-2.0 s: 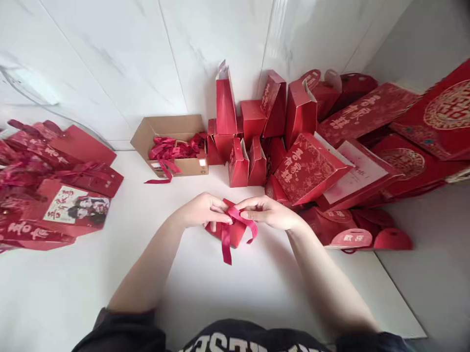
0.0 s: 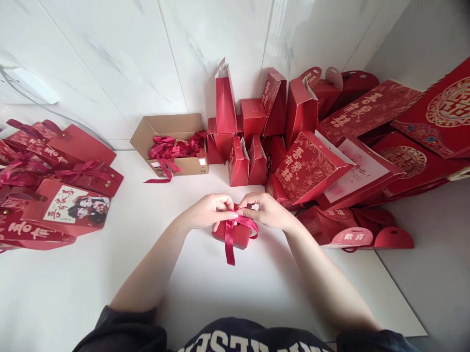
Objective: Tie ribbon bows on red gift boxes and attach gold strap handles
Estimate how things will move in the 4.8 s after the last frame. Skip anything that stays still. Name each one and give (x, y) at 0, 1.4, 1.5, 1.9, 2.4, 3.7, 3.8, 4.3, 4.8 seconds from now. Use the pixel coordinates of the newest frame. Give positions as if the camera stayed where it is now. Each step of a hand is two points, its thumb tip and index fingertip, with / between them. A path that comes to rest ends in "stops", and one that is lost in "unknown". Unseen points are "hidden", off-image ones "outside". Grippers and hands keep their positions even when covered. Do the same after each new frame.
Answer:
small red gift box: (231, 229) (235, 226) (232, 225) (233, 231) (233, 232) (232, 231) (232, 232) (225, 231) (222, 228)
crimson satin ribbon: (235, 217) (230, 219) (228, 217) (230, 221) (231, 220) (227, 220) (226, 220) (232, 223) (219, 224)
left hand: (239, 214)/(230, 216) (235, 219)/(235, 217) (230, 215)/(234, 215) (228, 220)/(236, 220) (229, 223)/(234, 217) (228, 221)/(233, 218) (229, 221)/(234, 218) (219, 216)/(225, 221) (216, 217)/(218, 216)
right hand: (240, 212)/(239, 216) (241, 210)/(232, 213) (240, 212)/(229, 208) (237, 216)/(237, 218) (240, 216)/(242, 215) (233, 222)/(233, 222) (234, 221)/(235, 222) (236, 217)/(234, 217) (225, 219)/(223, 224)

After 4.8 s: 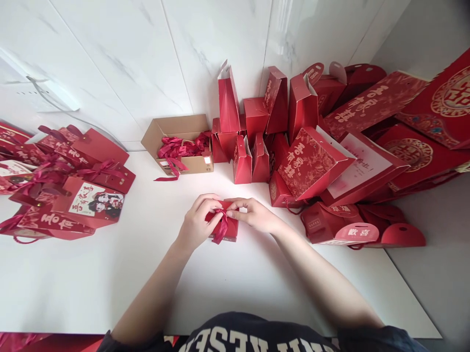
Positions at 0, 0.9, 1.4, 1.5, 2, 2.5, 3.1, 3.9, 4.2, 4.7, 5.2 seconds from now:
left hand: (219, 211)/(221, 210) (216, 210)/(214, 218) (208, 215)/(206, 222) (206, 216)/(206, 223) (216, 216)/(216, 209) (206, 235)/(222, 241) (212, 216)/(211, 219) (214, 220)/(214, 217) (211, 218)/(214, 221) (212, 218)/(214, 220) (210, 223)/(207, 224)
right hand: (227, 213)/(226, 218) (227, 214)/(228, 217) (237, 211)/(240, 213) (239, 211)/(242, 214) (242, 206)/(238, 204) (239, 203)/(233, 207) (236, 212)/(235, 214) (233, 223)/(237, 222) (232, 222)/(240, 226) (233, 221)/(240, 223) (233, 216)/(238, 224)

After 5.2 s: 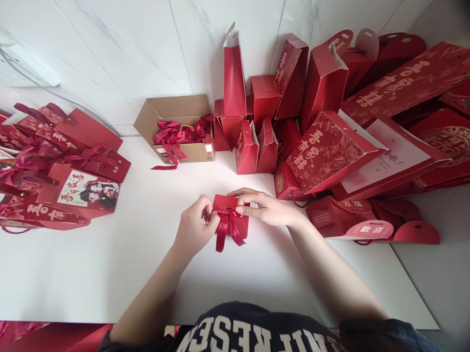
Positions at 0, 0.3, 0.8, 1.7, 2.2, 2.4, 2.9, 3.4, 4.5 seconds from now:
left hand: (211, 216)/(208, 217) (209, 216)/(206, 219) (208, 218)/(206, 219) (209, 222)/(221, 216) (211, 220)/(221, 214) (211, 219)/(220, 216) (221, 221)/(220, 221) (216, 205)/(215, 218) (221, 210)/(216, 222)
right hand: (237, 210)/(242, 218) (240, 209)/(244, 218) (243, 206)/(249, 216) (244, 200)/(245, 202) (239, 215)/(255, 221) (237, 229)/(254, 230) (241, 225)/(249, 228) (245, 215)/(246, 219) (239, 217)/(256, 228)

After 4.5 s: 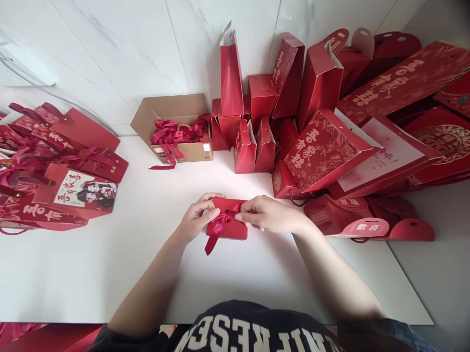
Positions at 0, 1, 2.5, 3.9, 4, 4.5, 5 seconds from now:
left hand: (219, 210)/(214, 222) (221, 207)/(215, 224) (219, 212)/(212, 226) (219, 208)/(212, 225) (219, 209)/(209, 226) (217, 204)/(211, 220) (214, 200)/(219, 214)
right hand: (236, 217)/(253, 227) (242, 202)/(235, 205) (245, 212)/(251, 221) (238, 213)/(252, 222) (237, 213)/(257, 222) (245, 220)/(261, 226) (255, 223)/(268, 225)

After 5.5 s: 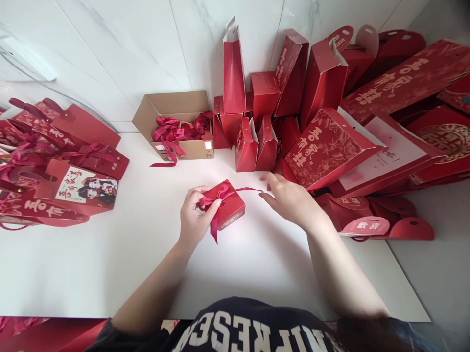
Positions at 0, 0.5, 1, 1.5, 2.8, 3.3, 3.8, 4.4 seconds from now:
small red gift box: (224, 204) (224, 203) (228, 205) (228, 210) (232, 203) (234, 205) (233, 206) (232, 209)
crimson satin ribbon: (222, 198) (224, 198) (226, 201) (222, 210) (234, 200) (237, 201) (235, 204) (235, 206)
left hand: (218, 202)/(209, 209) (220, 202)/(208, 210) (222, 204)/(210, 210) (224, 209)/(212, 212) (218, 207)/(219, 222) (219, 206)/(213, 222) (218, 217)/(210, 227) (230, 212)/(228, 202)
right hand: (263, 193)/(261, 183) (217, 235)/(221, 247) (225, 246)/(233, 257) (238, 248)/(237, 252) (243, 204)/(250, 212) (249, 199)/(251, 207) (242, 195)/(251, 206) (241, 203)/(244, 211)

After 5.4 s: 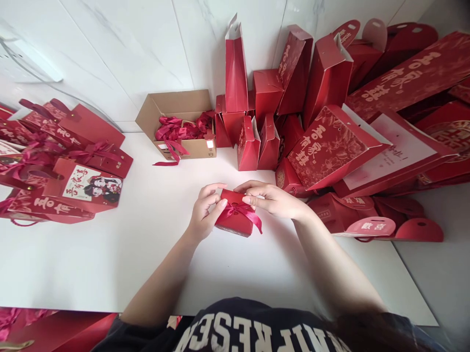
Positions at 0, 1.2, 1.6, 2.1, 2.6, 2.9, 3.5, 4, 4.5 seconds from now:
small red gift box: (235, 212) (235, 209) (233, 209) (228, 203) (223, 204) (223, 205) (222, 207) (224, 207) (227, 208)
crimson satin ribbon: (236, 209) (236, 206) (233, 205) (228, 201) (224, 202) (224, 202) (223, 204) (224, 203) (226, 204)
left hand: (225, 200)/(221, 214) (216, 196)/(217, 211) (214, 195)/(216, 211) (213, 196)/(210, 208) (220, 201)/(207, 206) (220, 201)/(206, 206) (207, 192)/(211, 204) (210, 192)/(215, 203) (213, 194)/(217, 206)
right hand: (245, 199)/(250, 212) (252, 192)/(258, 207) (250, 183)/(244, 187) (220, 218)/(221, 224) (228, 222)/(227, 227) (245, 238)/(245, 236) (238, 201)/(238, 203) (241, 199)/(254, 208) (249, 207)/(262, 213)

